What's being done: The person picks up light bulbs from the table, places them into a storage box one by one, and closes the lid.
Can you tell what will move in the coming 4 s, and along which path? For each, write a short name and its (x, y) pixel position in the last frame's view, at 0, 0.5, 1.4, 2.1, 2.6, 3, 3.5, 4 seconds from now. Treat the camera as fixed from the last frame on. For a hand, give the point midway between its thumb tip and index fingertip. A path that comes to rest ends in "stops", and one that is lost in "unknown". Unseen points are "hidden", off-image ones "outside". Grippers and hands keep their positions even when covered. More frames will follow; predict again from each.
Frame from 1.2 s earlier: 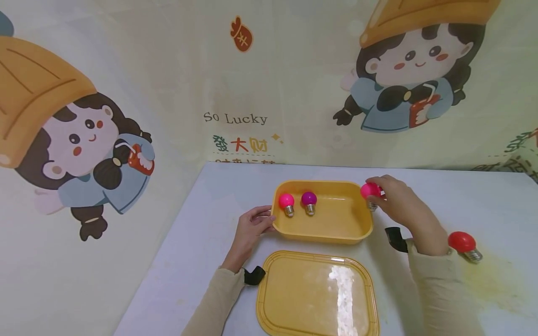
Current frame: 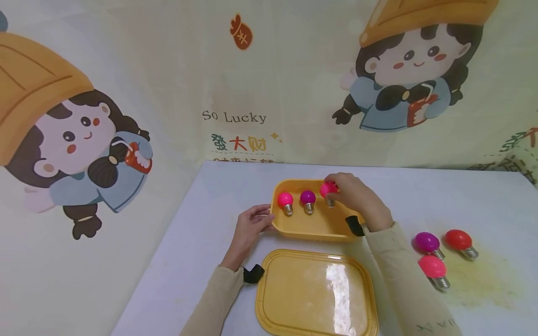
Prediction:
pink light bulb: (329, 193) (325, 195) (317, 198) (317, 201) (321, 202) stops
right hand: (326, 194) (322, 194) (315, 197) (315, 196) (323, 193) (333, 198) (346, 202) (359, 212)

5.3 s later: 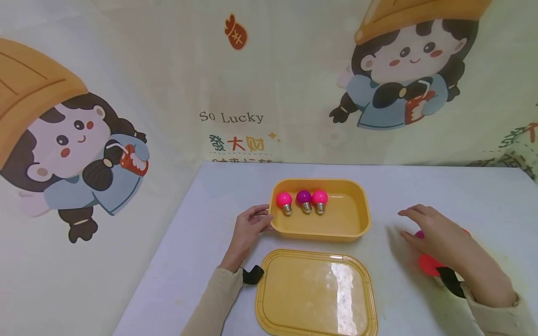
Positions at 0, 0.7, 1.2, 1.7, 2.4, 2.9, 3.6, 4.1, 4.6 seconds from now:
purple light bulb: (420, 236) (420, 236) (430, 241) (430, 240) (427, 230) (416, 221) (397, 210) (377, 209) (359, 206)
right hand: (402, 229) (420, 241) (425, 243) (425, 244) (421, 233) (411, 224) (391, 214) (371, 211) (353, 211)

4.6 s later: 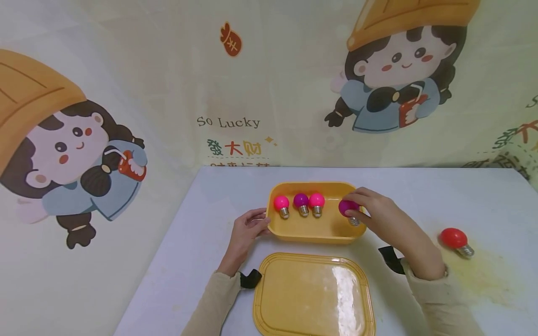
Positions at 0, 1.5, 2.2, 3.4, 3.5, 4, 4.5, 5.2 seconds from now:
purple light bulb: (350, 210) (322, 218) (318, 220) (313, 222) (312, 223) (301, 229) stops
right hand: (348, 213) (318, 220) (314, 220) (317, 219) (318, 218) (332, 219) (347, 221) (375, 231)

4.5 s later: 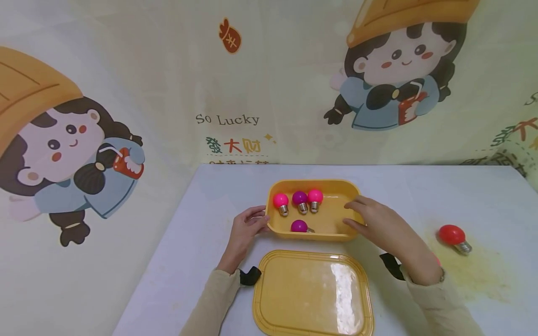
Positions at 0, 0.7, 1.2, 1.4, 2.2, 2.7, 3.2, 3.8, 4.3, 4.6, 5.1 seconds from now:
coral pink light bulb: (438, 263) (438, 263) (438, 263) (438, 263) (438, 263) (427, 262) (420, 253) (403, 245) (389, 235) (379, 228) (364, 220)
right hand: (347, 218) (374, 228) (392, 241) (397, 245) (412, 262) (415, 266) (409, 258) (392, 247) (378, 235) (368, 228) (354, 221)

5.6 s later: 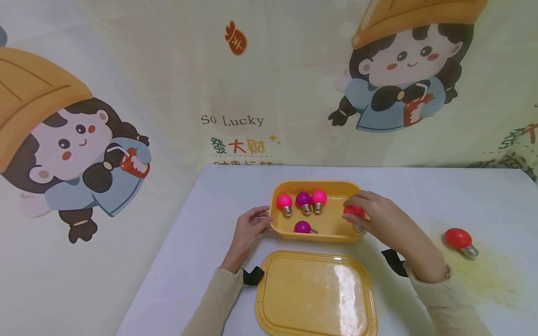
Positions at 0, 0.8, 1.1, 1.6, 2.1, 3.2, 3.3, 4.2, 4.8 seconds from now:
coral pink light bulb: (355, 216) (339, 216) (335, 216) (329, 218) (324, 219) (319, 223) stops
right hand: (346, 218) (331, 217) (326, 216) (320, 218) (317, 220) (324, 219) (327, 219) (359, 218) (380, 219)

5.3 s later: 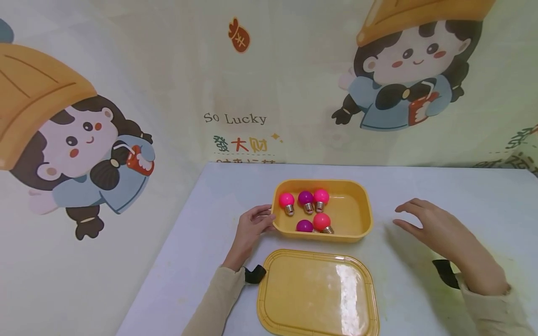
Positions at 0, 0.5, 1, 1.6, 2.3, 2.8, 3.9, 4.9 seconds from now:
red light bulb: (462, 240) (462, 240) (462, 240) (462, 240) (465, 236) (462, 231) (428, 215) (393, 210)
right hand: (400, 221) (417, 223) (429, 224) (449, 231) (459, 237) (454, 233) (417, 217) (383, 210)

